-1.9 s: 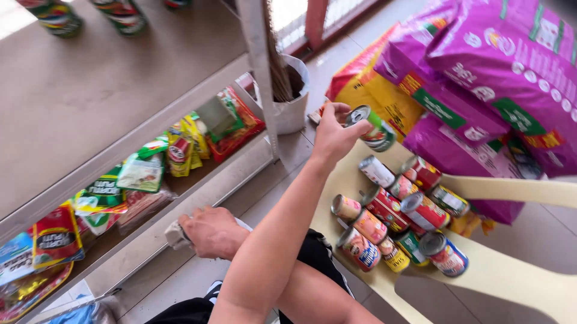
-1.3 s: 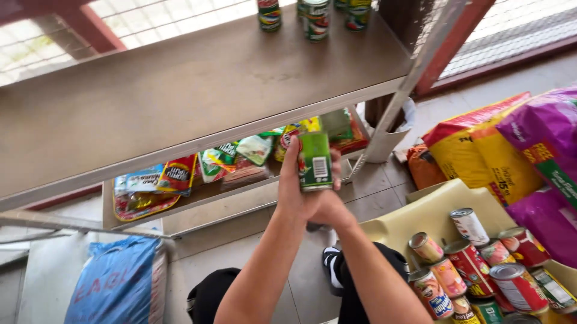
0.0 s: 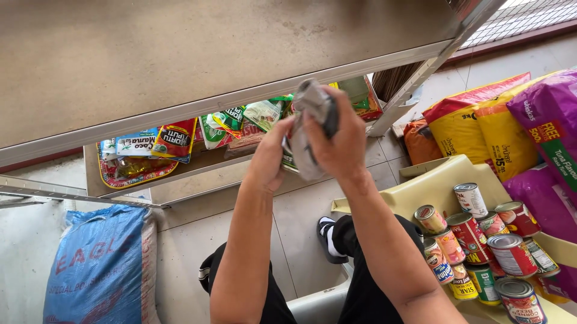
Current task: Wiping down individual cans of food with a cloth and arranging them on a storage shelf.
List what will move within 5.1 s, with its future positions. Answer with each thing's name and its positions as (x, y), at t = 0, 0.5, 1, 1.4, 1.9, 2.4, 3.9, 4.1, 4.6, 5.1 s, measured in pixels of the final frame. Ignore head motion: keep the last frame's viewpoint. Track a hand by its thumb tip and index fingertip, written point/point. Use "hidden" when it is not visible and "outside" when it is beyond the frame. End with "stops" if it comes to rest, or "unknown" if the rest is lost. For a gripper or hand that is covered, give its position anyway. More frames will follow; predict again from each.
green 555 sardine can: (290, 155) (290, 155) (296, 153) (302, 152) (309, 150) (319, 153) (311, 148) (308, 149) (299, 151) (309, 152)
light and dark grey cloth: (313, 126) (304, 120) (292, 129) (319, 130) (332, 131) (350, 123) (340, 123) (320, 138) (324, 129) (343, 120)
left hand: (283, 116)/(302, 119) (280, 117)/(303, 114) (291, 126)/(300, 111) (305, 121)/(322, 114) (305, 118)/(325, 128) (304, 119)/(329, 133) (298, 114)/(314, 112) (294, 111)/(321, 111) (292, 115)/(312, 112) (297, 120)/(316, 118)
right hand: (305, 118)/(316, 91) (289, 128)/(311, 91) (284, 149)/(302, 105) (309, 131)/(335, 98) (313, 143)/(349, 109) (339, 131)/(358, 112) (325, 137)/(340, 109) (313, 155)/(331, 112) (304, 151)/(335, 100) (321, 136)/(343, 104)

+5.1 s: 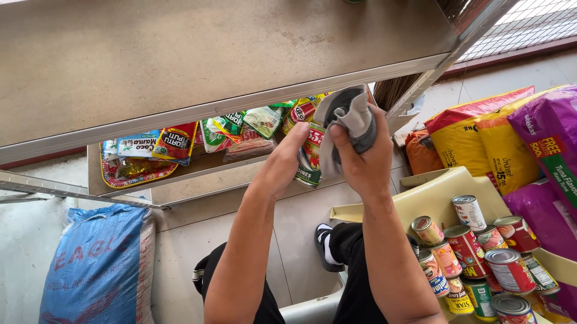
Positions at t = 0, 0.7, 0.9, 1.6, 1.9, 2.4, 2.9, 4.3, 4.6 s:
green 555 sardine can: (312, 155) (301, 127) (310, 147) (304, 160) (301, 127) (298, 142) (295, 155) (312, 138) (314, 147)
light and dark grey cloth: (347, 124) (321, 141) (344, 121) (330, 135) (321, 143) (325, 143) (326, 140) (335, 138) (354, 123)
left hand: (300, 122)/(320, 121) (305, 126)/(313, 111) (300, 120)/(316, 115) (310, 127)/(319, 123) (307, 125)/(319, 124) (306, 130)/(318, 126) (303, 128)/(311, 122) (311, 124)/(321, 123) (304, 119)/(326, 123)
right hand: (324, 140)/(347, 108) (305, 160)/(336, 102) (323, 142)/(347, 106) (313, 156)/(336, 111) (306, 164)/(334, 103) (312, 167)/(333, 111) (313, 159)/(337, 110) (320, 152)/(350, 102) (327, 145)/(352, 106)

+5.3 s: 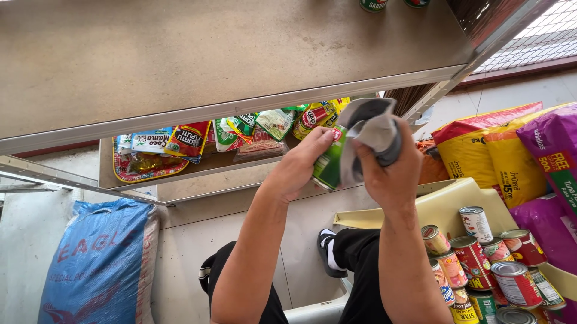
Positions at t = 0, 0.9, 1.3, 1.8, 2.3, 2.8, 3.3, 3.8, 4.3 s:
green 555 sardine can: (331, 159) (333, 157) (326, 171) (333, 157) (329, 157) (325, 136) (325, 135) (328, 155) (335, 155)
light and dark grey cloth: (370, 133) (377, 129) (366, 139) (381, 130) (371, 131) (342, 152) (339, 152) (361, 137) (381, 125)
left hand: (326, 131)/(339, 137) (325, 126)/(339, 132) (331, 129)/(348, 130) (331, 131)/(345, 136) (327, 129)/(345, 130) (319, 126)/(335, 122) stops
right hand: (349, 149)/(373, 121) (356, 149)/(373, 120) (350, 150)/(374, 118) (354, 146)/(384, 115) (346, 147)/(386, 105) (329, 166)/(361, 109) (329, 173)/(354, 114) (344, 155)/(360, 124) (356, 142)/(375, 118)

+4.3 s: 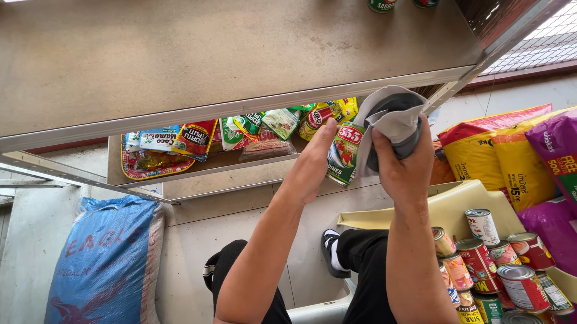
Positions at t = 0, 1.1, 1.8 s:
green 555 sardine can: (343, 154) (348, 133) (338, 132)
light and dark grey cloth: (390, 124) (356, 158) (355, 149)
left hand: (330, 122)/(346, 124) (332, 126)/(343, 120) (324, 122)/(333, 117)
right hand: (365, 141)/(385, 118) (345, 168)/(371, 116) (346, 154)/(365, 117)

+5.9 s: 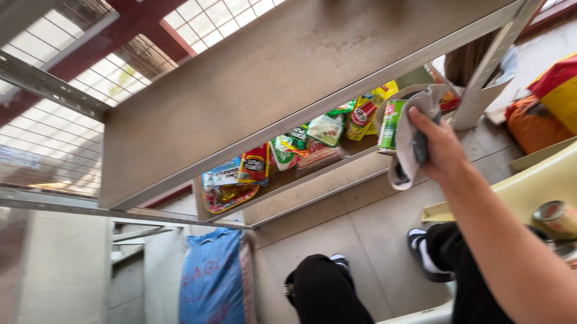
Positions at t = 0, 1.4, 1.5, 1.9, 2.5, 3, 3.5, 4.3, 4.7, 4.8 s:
green 555 sardine can: (390, 126) (384, 134) (382, 132) (365, 127) (349, 144) (346, 145) (342, 154) (350, 155) (356, 161) (359, 165)
light and dark grey cloth: (415, 135) (405, 145) (403, 141) (397, 124) (378, 110) (368, 131) (366, 129) (372, 117) (377, 125) (381, 126)
right hand: (414, 111)/(402, 107) (409, 118)/(396, 112) (408, 119)/(395, 112) (392, 116)/(390, 105) (359, 113)/(393, 73) (358, 139)/(381, 94) (350, 139)/(372, 99) (356, 143)/(381, 86) (358, 146)/(382, 98) (367, 141)/(389, 96)

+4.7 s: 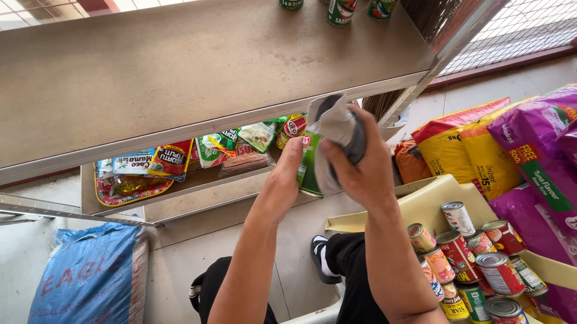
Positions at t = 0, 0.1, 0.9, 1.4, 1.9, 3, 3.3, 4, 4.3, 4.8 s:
green 555 sardine can: (310, 165) (311, 169) (304, 170) (309, 170) (307, 176) (310, 175) (313, 176) (315, 164) (312, 161) (313, 147)
light and dark grey cloth: (335, 133) (340, 135) (337, 143) (347, 134) (341, 162) (347, 172) (353, 171) (359, 164) (359, 179) (358, 162)
left hand: (296, 143)/(314, 134) (294, 141)/(315, 136) (293, 142)/(311, 143) (295, 145)/(317, 139) (301, 153)/(314, 141) (314, 175)/(320, 147) (319, 177)/(326, 152) (338, 181)/(326, 139) (338, 178)/(321, 132) (328, 163)/(306, 122)
right hand: (317, 151)/(341, 109) (327, 147)/(349, 109) (318, 161)/(339, 118) (330, 150)/(348, 119) (328, 169)/(337, 131) (326, 185)/(335, 142) (345, 182)/(347, 142) (338, 183)/(338, 143) (338, 195)/(337, 152) (349, 164)/(357, 134)

